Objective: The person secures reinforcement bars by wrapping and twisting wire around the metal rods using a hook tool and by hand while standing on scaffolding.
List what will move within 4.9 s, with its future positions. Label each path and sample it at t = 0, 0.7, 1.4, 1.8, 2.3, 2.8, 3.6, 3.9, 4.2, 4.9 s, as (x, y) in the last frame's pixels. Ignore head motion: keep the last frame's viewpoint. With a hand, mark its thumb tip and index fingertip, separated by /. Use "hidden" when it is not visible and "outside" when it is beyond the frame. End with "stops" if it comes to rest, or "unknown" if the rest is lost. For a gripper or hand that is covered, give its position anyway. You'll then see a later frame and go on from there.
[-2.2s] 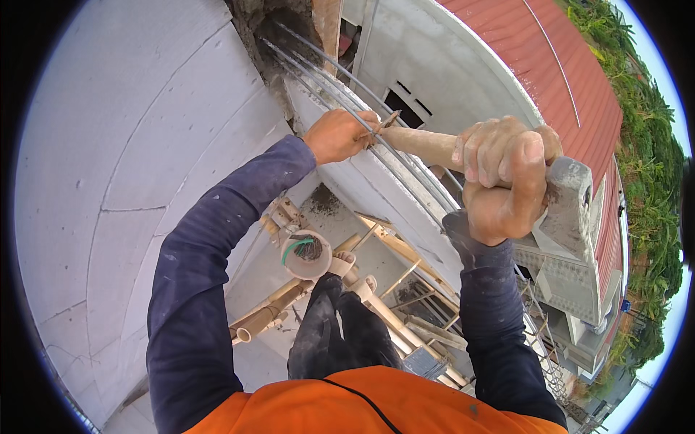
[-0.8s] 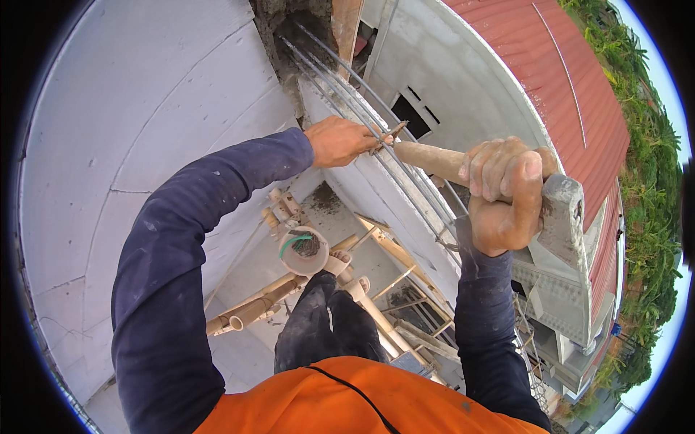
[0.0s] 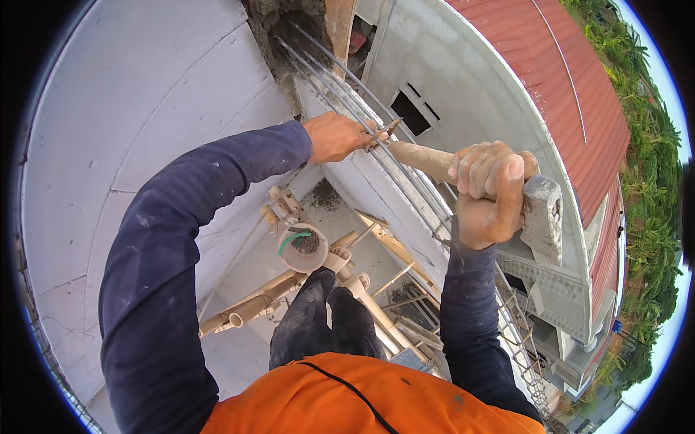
hatchet with wooden handle: (483, 176) (483, 172) (580, 241) (399, 268) (406, 272) (454, 217) (448, 199) (449, 199) (451, 200) (351, 22)
short thin steel wire piece: hidden hidden hidden (356, 204) (363, 222) (343, 138) (364, 130) (364, 134) hidden hidden
left hand: (348, 146)/(364, 143) (348, 146)/(358, 145) (350, 140)/(363, 129) (326, 192)/(337, 155) (339, 209)/(342, 168) (337, 135)/(344, 133) (378, 134)/(381, 127) (376, 137)/(381, 132) (377, 139)/(378, 139) (386, 142)/(388, 136)
right hand: (517, 167)/(499, 191) (544, 176)/(516, 200) (670, 278)/(632, 280) (364, 245)/(367, 234) (378, 235)/(375, 233) (417, 204)/(425, 195) (422, 193)/(428, 188) (421, 195)/(428, 186) (420, 195)/(429, 187) outside

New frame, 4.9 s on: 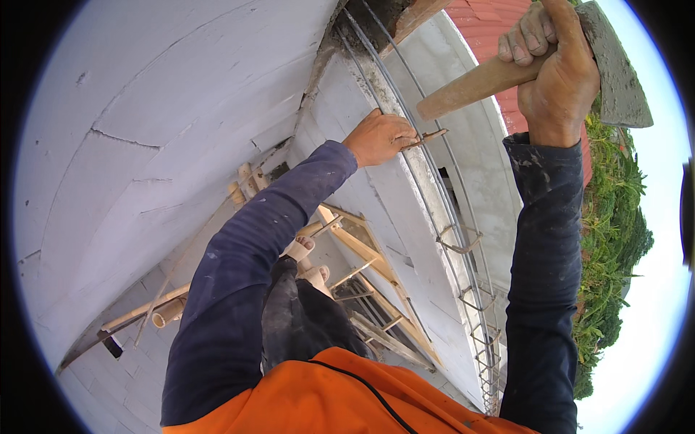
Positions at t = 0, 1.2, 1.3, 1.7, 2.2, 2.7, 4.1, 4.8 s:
hatchet with wooden handle: (532, 65) (486, 54) (489, 54) (489, 56) (488, 55) (507, 49) (501, 58) (583, 148)
right hand: outside/(563, 32) outside/(498, 17) outside/(489, 15) outside/(472, 15) outside/(469, 16) outside/(496, 5) outside/(496, 23) (671, 135)/(642, 169)

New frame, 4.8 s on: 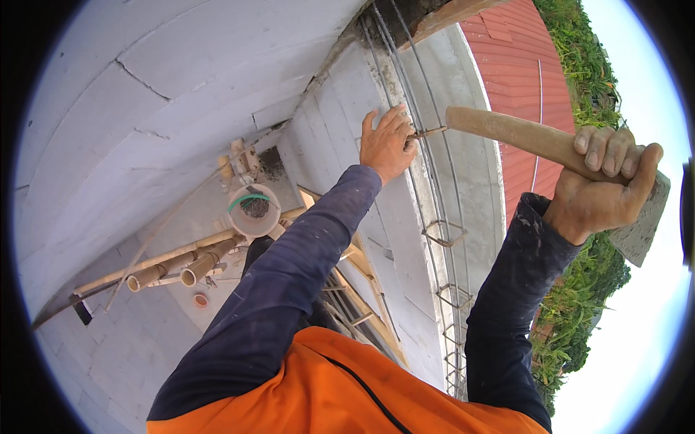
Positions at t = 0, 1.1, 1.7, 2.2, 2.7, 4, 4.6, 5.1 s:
hatchet with wooden handle: (570, 152) (522, 196) (507, 180) (519, 186) (515, 176) (501, 166) (500, 176) (514, 176)
left hand: (410, 142)/(410, 135) (404, 148)/(400, 132) (404, 161)/(400, 132) unknown
right hand: (652, 149)/(622, 175) (581, 214)/(550, 218) (556, 177)/(526, 195) (556, 170)/(527, 193) (564, 166)/(535, 186) (542, 143)/(517, 170) (540, 157)/(512, 182) (558, 166)/(529, 191)

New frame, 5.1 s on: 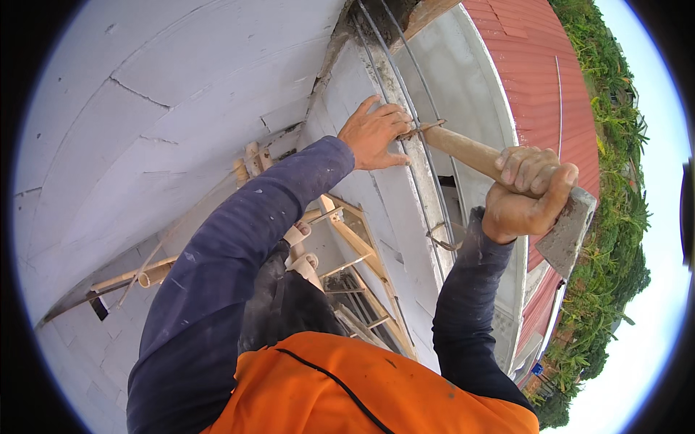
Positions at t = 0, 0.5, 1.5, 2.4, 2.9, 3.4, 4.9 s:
hatchet with wooden handle: (513, 174) (505, 168) (492, 162) (507, 151) (529, 333) (553, 246) (549, 381)
left hand: (406, 163)/(403, 132) (406, 163)/(403, 130) (407, 164)/(405, 133) (405, 161)/(402, 130) (384, 148)/(415, 119) (385, 149)/(420, 118) (390, 142)/(415, 105)
right hand: (563, 160)/(531, 190) (553, 147)/(525, 179) (529, 146)/(507, 173) (536, 134)/(517, 164) (563, 348)/(539, 354) (593, 302)/(559, 296) (575, 394)/(552, 393)

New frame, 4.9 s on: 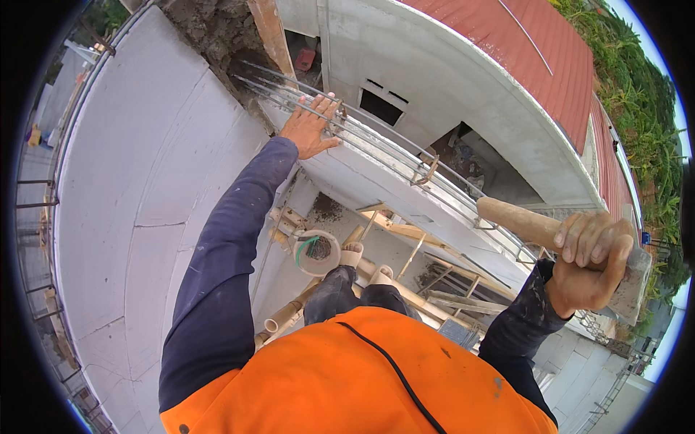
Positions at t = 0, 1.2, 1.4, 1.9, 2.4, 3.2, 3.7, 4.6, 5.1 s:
hatchet with wooden handle: (570, 239) (469, 288) (478, 269) (483, 262) (445, 310) (442, 350) (439, 369) hidden hidden
left hand: (333, 140)/(328, 101) (400, 153)/(397, 148) (402, 154)/(398, 150) (402, 153)/(397, 149) (394, 151)/(391, 145) (484, 255)/(495, 248) (497, 222)/(486, 214) (486, 258)/(500, 237) (366, 293)/(362, 283)
right hand: (616, 237)/(588, 251) (462, 289)/(470, 278) (461, 259)/(467, 243) (464, 255)/(468, 242) (436, 313)/(446, 301) (438, 344)/(435, 345) (436, 361)/(431, 364) (432, 350)/(434, 346) (454, 321)/(454, 321)

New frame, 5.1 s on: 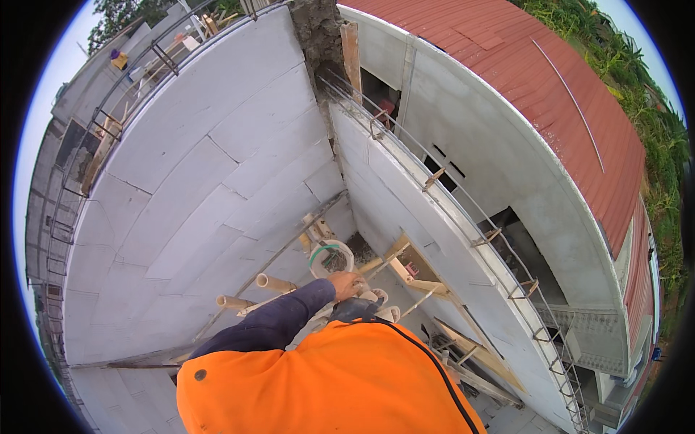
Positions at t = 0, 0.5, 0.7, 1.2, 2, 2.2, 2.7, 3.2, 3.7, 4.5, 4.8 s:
hatchet with wooden handle: hidden hidden hidden (421, 363) (377, 402) (412, 410) (397, 431) (394, 429) (412, 429) (437, 427) outside
left hand: (365, 287)/(366, 280) (360, 303)/(360, 299) (358, 306)/(357, 305) (347, 290)/(348, 288) (449, 302)/(462, 295) (492, 325)/(508, 320) (518, 321)/(543, 305) (514, 318)/(540, 306) (513, 321)/(537, 303) (509, 310)/(529, 283) (503, 318)/(522, 291)
right hand: (437, 367)/(438, 369) (437, 351)/(439, 350) (430, 362)/(432, 359) (411, 365)/(416, 367) (380, 396)/(373, 397) (418, 404)/(408, 404) (404, 426)/(392, 427) (402, 424)/(389, 423) (389, 419)/(386, 416) (442, 424)/(433, 425) outside

